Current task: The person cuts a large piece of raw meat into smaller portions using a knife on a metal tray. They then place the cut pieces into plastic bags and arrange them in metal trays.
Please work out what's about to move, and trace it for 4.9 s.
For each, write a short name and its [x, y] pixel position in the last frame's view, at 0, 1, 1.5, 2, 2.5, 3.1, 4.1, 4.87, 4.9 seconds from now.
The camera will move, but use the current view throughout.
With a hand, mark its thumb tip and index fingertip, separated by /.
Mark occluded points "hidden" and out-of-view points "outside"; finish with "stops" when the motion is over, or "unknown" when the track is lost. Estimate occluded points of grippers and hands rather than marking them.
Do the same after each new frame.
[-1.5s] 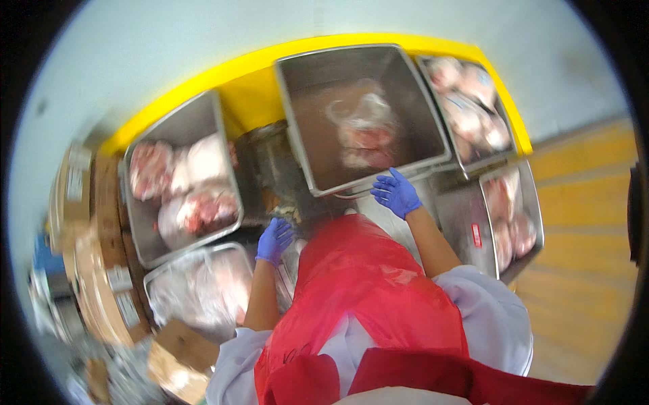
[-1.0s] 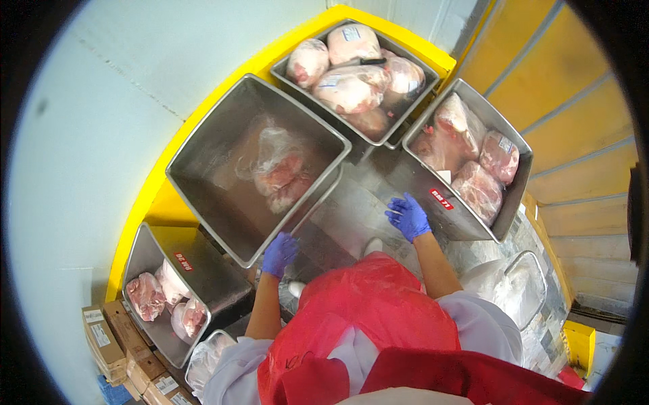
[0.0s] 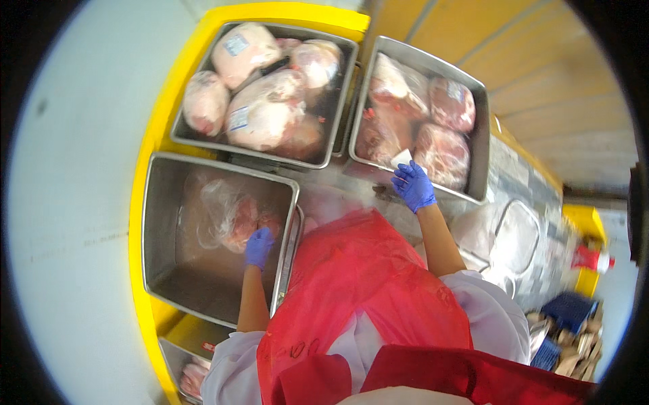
large raw meat cut: [384, 136] [384, 136] [384, 136] [395, 139] [409, 128] [434, 146] stops
clear plastic meat wrapper: [385, 140] [386, 150] [383, 150] [385, 148] [398, 118] [431, 148] stops
white paper label: [402, 159] [410, 180] [392, 176] [375, 130] [388, 89] [475, 235] [397, 115] [423, 110] [425, 107]
crumpled clear plastic bag: hidden hidden hidden hidden hidden hidden [465, 264] [465, 326] [464, 327]
left hand: [265, 228]/[268, 230] [416, 190]/[400, 169] [389, 178]/[385, 175] [378, 137]/[374, 136] [387, 97]/[388, 92] [475, 239]/[476, 230] [400, 123]/[394, 121] [423, 109]/[418, 104] [424, 108]/[420, 103]
right hand: [413, 162]/[401, 166] [435, 202]/[439, 200] [440, 199]/[443, 197] [437, 195]/[438, 195] [439, 195]/[439, 193] [473, 237]/[473, 230] [469, 273]/[469, 269] [468, 319]/[468, 317] [467, 323]/[467, 321]

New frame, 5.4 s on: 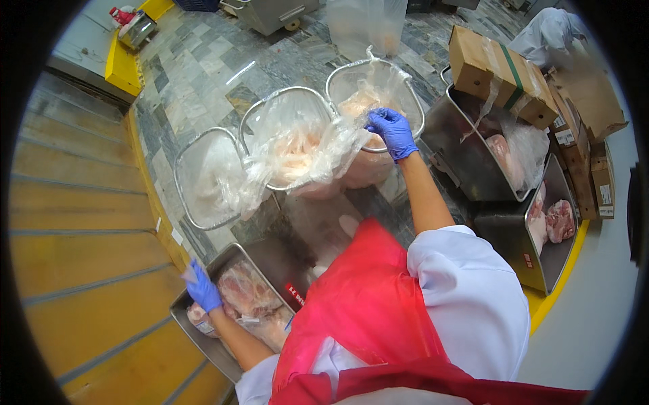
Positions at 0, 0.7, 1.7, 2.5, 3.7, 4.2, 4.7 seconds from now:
large raw meat cut: [272, 329] hidden [291, 325] [288, 327] [286, 332] stops
clear plastic meat wrapper: [272, 329] hidden [284, 331] [283, 339] [283, 339] [286, 344] [288, 345]
white paper label: [190, 273] [299, 150] hidden hidden hidden hidden hidden
white paper label: [191, 275] [302, 152] hidden hidden hidden hidden hidden
left hand: [200, 266]/[192, 261] [307, 161]/[289, 157] [299, 318]/[290, 331] [295, 296]/[292, 297] [321, 403]/outside outside unknown
right hand: [370, 116]/[368, 113] [382, 119]/[383, 112] [303, 201]/[303, 182] [272, 240]/[273, 230] [276, 291]/[273, 282] [281, 294]/[280, 283] [282, 298]/[279, 285]

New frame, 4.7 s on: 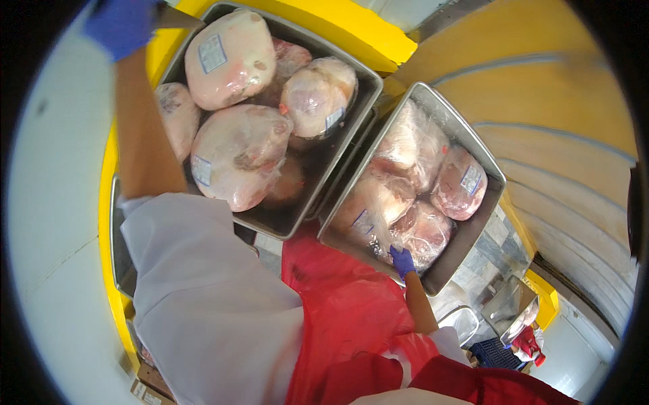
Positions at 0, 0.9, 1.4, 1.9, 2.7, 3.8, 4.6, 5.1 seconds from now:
black-handled knife: [244, 51] [213, 48] stops
large raw meat cut: [373, 205] [373, 205] [376, 200] [375, 208] [380, 212] [365, 198] [405, 230] [409, 300]
clear plastic meat wrapper: [377, 221] [383, 234] [369, 235] [375, 236] [365, 232] [375, 200] [391, 300] [376, 304]
right hand: [388, 247]/[390, 249] [374, 257]/[379, 257] [373, 271]/[375, 270] [381, 270]/[382, 270] [356, 268]/[355, 263] [340, 273]/[340, 262] [406, 352]/[402, 356] [404, 349]/[399, 347]

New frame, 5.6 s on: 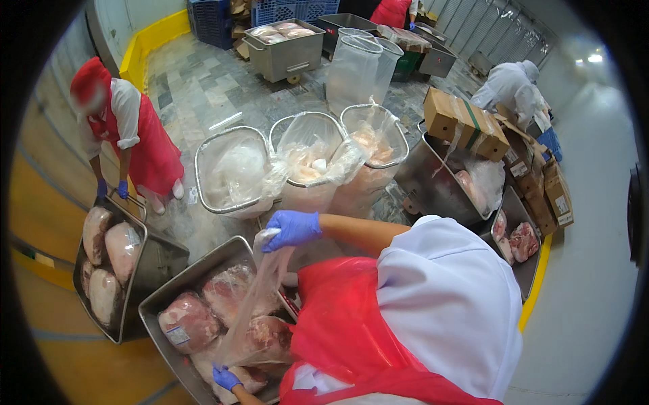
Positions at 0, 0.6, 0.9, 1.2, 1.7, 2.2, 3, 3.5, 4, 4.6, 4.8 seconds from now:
large raw meat cut: [264, 340] [261, 341] [260, 334] [263, 342] [259, 333] [260, 346] [258, 342] [263, 345] [261, 348] [265, 337] [255, 360]
clear plastic meat wrapper: [253, 304] [262, 314] [247, 321] [254, 322] [253, 286] [243, 302] [258, 329] [253, 330] [240, 329] [240, 329] [233, 374]
left hand: [218, 363]/[221, 362] [239, 335]/[238, 334] [238, 332]/[237, 331] [240, 336]/[240, 335] [254, 357]/[255, 357] [234, 354]/[238, 351] [260, 362]/[263, 366] [295, 367]/[294, 366] [278, 333]/[274, 333] [271, 355]/[269, 355] [229, 378]/[229, 384]
right hand: [267, 248]/[273, 243] [232, 299]/[244, 295] [219, 319]/[229, 313] [226, 312]/[226, 305] [229, 214]/[227, 218] [231, 218]/[232, 224] [291, 350]/[285, 345] [280, 348]/[279, 344] [265, 347]/[266, 344] [253, 361]/[254, 356] [206, 377]/[211, 379]

